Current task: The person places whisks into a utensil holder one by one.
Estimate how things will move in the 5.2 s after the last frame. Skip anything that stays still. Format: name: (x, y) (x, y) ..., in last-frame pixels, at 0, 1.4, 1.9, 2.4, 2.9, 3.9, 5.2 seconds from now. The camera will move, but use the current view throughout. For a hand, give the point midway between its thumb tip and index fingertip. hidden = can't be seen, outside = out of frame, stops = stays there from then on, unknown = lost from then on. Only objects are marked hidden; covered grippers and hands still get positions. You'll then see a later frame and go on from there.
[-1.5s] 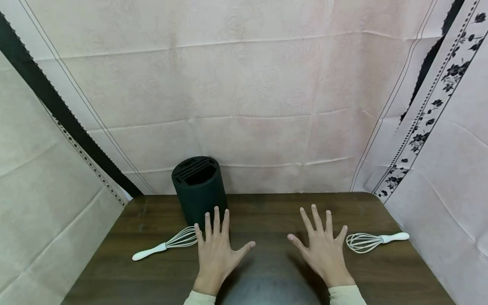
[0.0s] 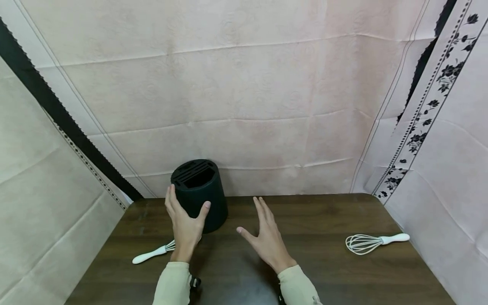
dark green cylindrical utensil holder: (201, 194) (201, 194) (207, 196) (214, 199) (223, 201) (251, 208) (273, 209)
left hand: (190, 193) (181, 177) (186, 178) (192, 179) (206, 183) (240, 189) (262, 189)

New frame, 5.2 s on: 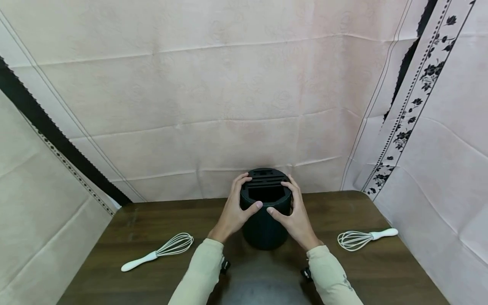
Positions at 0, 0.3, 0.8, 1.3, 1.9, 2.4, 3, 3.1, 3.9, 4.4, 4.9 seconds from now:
white wire whisk: (367, 237) (367, 237) (367, 237) (367, 237) (367, 237) (356, 239) (347, 248) (348, 248) (346, 247) (341, 235) (333, 218)
right hand: (273, 195) (281, 193) (301, 196) (334, 204) (350, 239) (345, 237) (338, 233) (341, 233) (343, 244) (338, 235) (329, 216)

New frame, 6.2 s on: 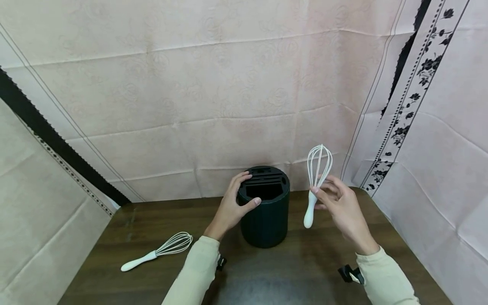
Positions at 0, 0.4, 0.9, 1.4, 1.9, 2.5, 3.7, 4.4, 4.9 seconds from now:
white wire whisk: (315, 184) (309, 173) (298, 163) (286, 158) (281, 157) (282, 169) (279, 182) (276, 182) (272, 189)
right hand: (312, 183) (305, 173) (295, 162) (283, 157) (278, 155) (281, 161) (274, 165) (270, 171) (266, 181)

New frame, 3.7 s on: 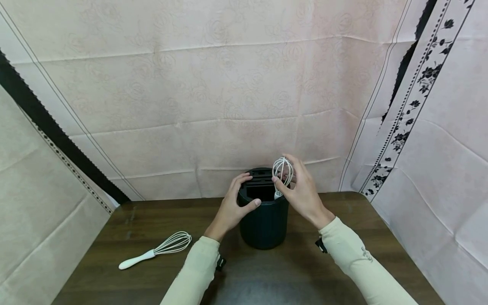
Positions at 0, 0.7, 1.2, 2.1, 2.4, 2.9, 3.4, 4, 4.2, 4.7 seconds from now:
white wire whisk: (280, 184) (277, 183) (273, 190) stops
left hand: (254, 187) (254, 188) (254, 188) (254, 188) (254, 188) (254, 187) (248, 185) (200, 201) (182, 206) (160, 224)
right hand: (276, 166) (272, 172) (267, 182) (282, 182) (274, 185) (270, 185) stops

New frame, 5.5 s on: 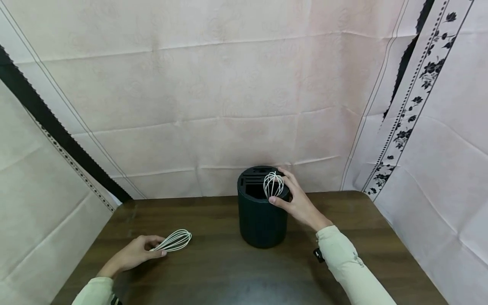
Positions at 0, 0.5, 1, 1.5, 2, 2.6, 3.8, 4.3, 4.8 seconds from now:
white wire whisk: (162, 247) (164, 249) (167, 245) (172, 234) (177, 223) (186, 209) (207, 175) (219, 160) (227, 156)
left hand: (164, 248) (164, 252) (168, 246) (174, 231) (179, 217) (186, 204) (206, 167) (216, 148) (216, 135)

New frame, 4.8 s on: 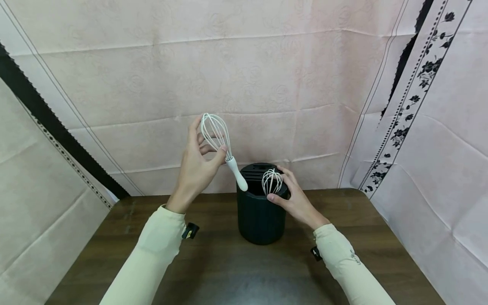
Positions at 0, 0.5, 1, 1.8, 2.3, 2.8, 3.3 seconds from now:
white wire whisk: (226, 152) (230, 154) (239, 160) (249, 179) (252, 186) stops
left hand: (216, 132) (220, 129) (232, 138) (248, 170) (254, 178) (256, 177) (252, 180)

